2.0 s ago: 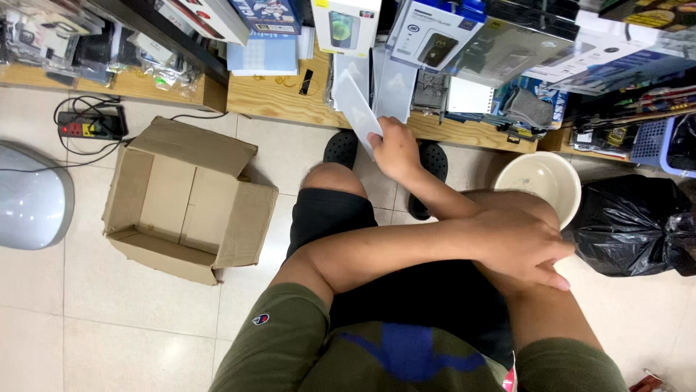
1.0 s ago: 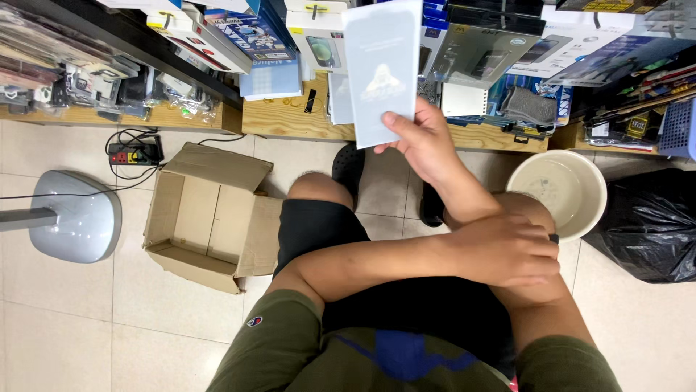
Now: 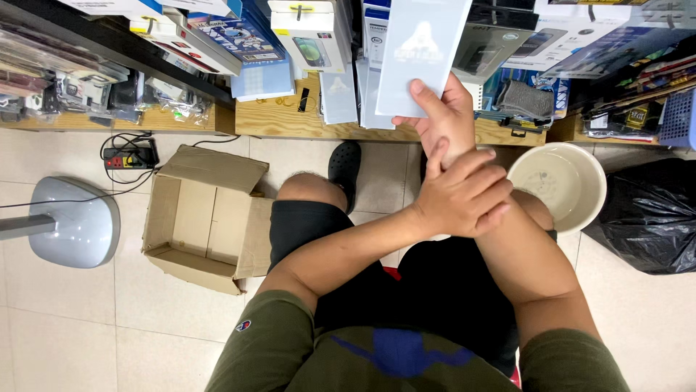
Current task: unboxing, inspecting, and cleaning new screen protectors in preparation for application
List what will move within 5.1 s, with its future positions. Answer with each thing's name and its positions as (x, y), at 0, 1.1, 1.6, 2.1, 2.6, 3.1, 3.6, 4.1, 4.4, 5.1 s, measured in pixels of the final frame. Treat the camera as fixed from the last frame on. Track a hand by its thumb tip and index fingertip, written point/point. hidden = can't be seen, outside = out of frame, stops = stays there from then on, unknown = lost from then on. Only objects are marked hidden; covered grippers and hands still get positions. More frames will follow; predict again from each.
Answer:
white translucent sleeve: (420, 52) (381, 76) (375, 81) (368, 84) (428, 132) (438, 155) (440, 155) (434, 157) (436, 161) (419, 189)
black screen protector with gold gorilla print: hidden hidden hidden (350, 17) (453, 68) (465, 89) (470, 88) (465, 86) (479, 81) (471, 103)
left hand: (508, 207)/(506, 191) (325, 69)/(385, 39) (327, 62)/(407, 53) (319, 59)/(400, 56) (394, 94)/(448, 107) (412, 110)/(473, 130) (417, 115)/(475, 135) (409, 114)/(461, 128) (419, 120)/(475, 140) (414, 116)/(470, 136)
right hand: (412, 86)/(412, 72) (389, 119)/(383, 108) (382, 132)/(379, 139) (376, 150)/(372, 150) (496, 84)/(455, 47) (519, 91)/(463, 51) (523, 88)/(469, 52) (506, 100)/(454, 69) (532, 80)/(481, 42) (543, 41)/(498, 27)

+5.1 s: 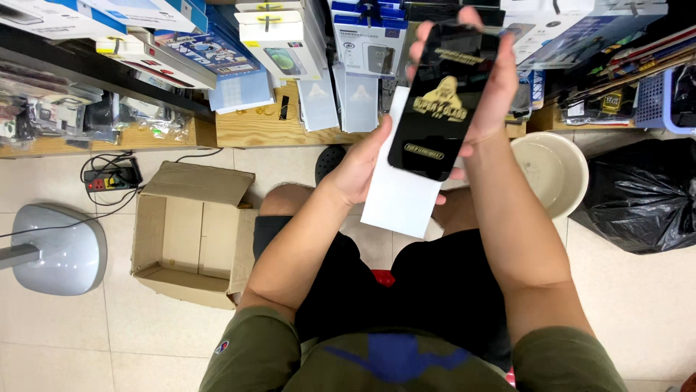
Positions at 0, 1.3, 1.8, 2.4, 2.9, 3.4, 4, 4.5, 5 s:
white translucent sleeve: (399, 191) (359, 132) (316, 86) (290, 65) (349, 84) (274, 58) (361, 144) (357, 141) (327, 73)
black screen protector with gold gorilla print: (443, 101) (384, 128) (353, 113) (337, 102) (377, 121) (322, 96) (316, 99) (309, 97) (364, 115)
left hand: (388, 117)/(446, 134) (353, 105)/(404, 111) (318, 85)/(369, 70) (292, 80)/(350, 68) (349, 96)/(391, 67) (275, 70)/(343, 51) (264, 68)/(330, 46) (256, 67)/(323, 44) (322, 83)/(389, 80)
right hand: (507, 36)/(461, 24) (414, 134)/(406, 67) (371, 176)/(349, 116) (368, 179)/(356, 117) (375, 154)/(372, 85) (329, 211)/(308, 163) (365, 180)/(345, 125) (378, 183)/(353, 131) (375, 179)/(345, 127)

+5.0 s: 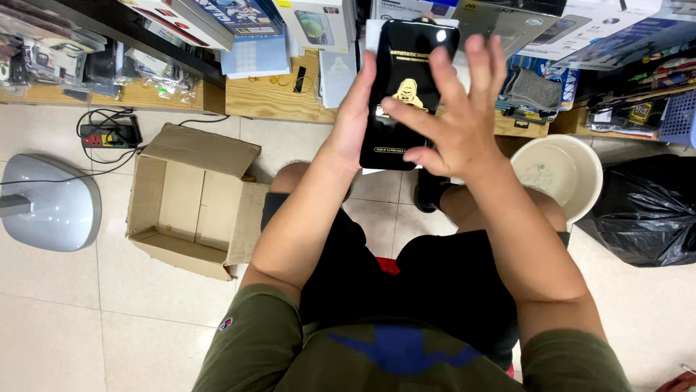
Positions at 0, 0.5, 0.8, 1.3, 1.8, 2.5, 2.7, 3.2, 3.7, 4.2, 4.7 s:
white translucent sleeve: (373, 44) (382, 42) (383, 45) (403, 73) (374, 60) (374, 47) (353, 30) (417, 117) (405, 93) (406, 95) (408, 97)
black screen protector with gold gorilla print: (407, 96) (410, 97) (410, 98) (425, 121) (410, 109) (414, 99) (395, 80) (373, 70) (357, 64) (357, 66) (371, 73)
left hand: (367, 55)/(440, 59) (378, 54)/(437, 54) (369, 56)/(439, 58) (400, 85)/(449, 84) (373, 70)/(438, 65) (381, 55)/(430, 57) (359, 39)/(410, 44) (332, 27)/(401, 15) (314, 28)/(366, 3) (315, 33)/(369, 12) (326, 41)/(383, 30)
right hand: (409, 167)/(384, 107) (420, 153)/(414, 82) (399, 168)/(378, 106) (439, 129)/(441, 46) (462, 119)/(475, 36) (457, 101)/(455, 40) (449, 115)/(429, 60) (439, 126)/(403, 89) (431, 144)/(401, 107) (407, 161)/(386, 119) (384, 180)/(361, 138)

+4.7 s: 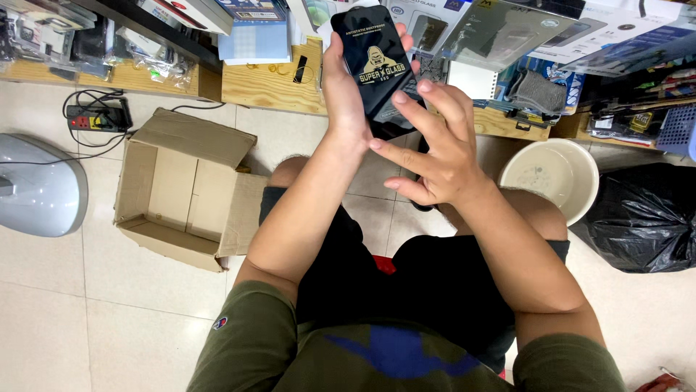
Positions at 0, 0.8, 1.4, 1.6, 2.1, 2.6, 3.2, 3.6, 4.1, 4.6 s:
white translucent sleeve: (420, 101) (428, 109) (460, 102) (459, 94) (452, 68) (424, 57) stops
black screen protector with gold gorilla print: (381, 72) (452, 110) (466, 110) (467, 106) (474, 102) (487, 102) stops
left hand: (336, 36)/(396, 28) (440, 92)/(472, 37) (465, 146)/(471, 33) (465, 150)/(468, 33) (465, 116)/(456, 28) (455, 90)/(433, 21) (457, 95)/(436, 27) (456, 92)/(435, 28) (456, 87)/(434, 28) (454, 86)/(432, 29)
right hand: (393, 187)/(370, 142) (485, 146)/(435, 108) (526, 127)/(484, 74) (518, 114)/(496, 48) (500, 102)/(481, 42) (565, 64)/(491, 23) (571, 64)/(492, 28) (568, 64)/(494, 29) (567, 62)/(492, 30) (564, 59)/(493, 29)

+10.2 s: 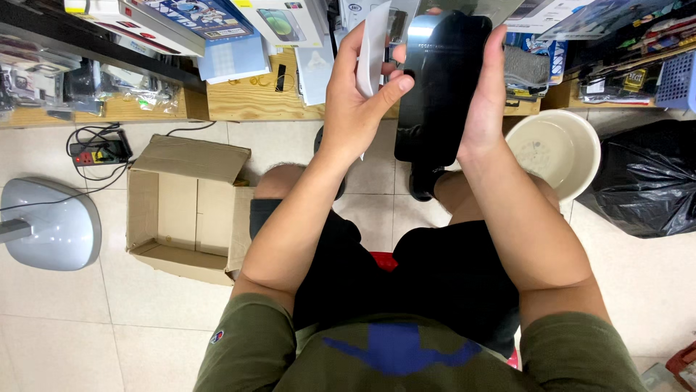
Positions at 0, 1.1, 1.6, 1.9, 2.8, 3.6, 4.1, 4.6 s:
white translucent sleeve: (372, 51) (371, 52) (371, 53) (368, 52) (386, 155) (382, 172) (367, 127) (340, 144)
black screen protector with gold gorilla print: (440, 88) (440, 89) (440, 91) (446, 83) (396, 82) (399, 102) (401, 99) (341, 67)
left hand: (408, 78)/(378, 27) (406, 77)/(377, 27) (406, 83)/(375, 28) (404, 82)/(375, 27) (364, 67)/(420, 58) (360, 81)/(433, 74) (369, 78)/(418, 81) (298, 45)/(337, 41)
right hand: (504, 31)/(430, 21) (502, 32)/(429, 19) (506, 42)/(429, 23) (511, 35)/(440, 5) (471, 33)/(474, 12) (469, 70)/(482, 81) (434, 107)/(443, 26) (356, 171)/(336, 113)

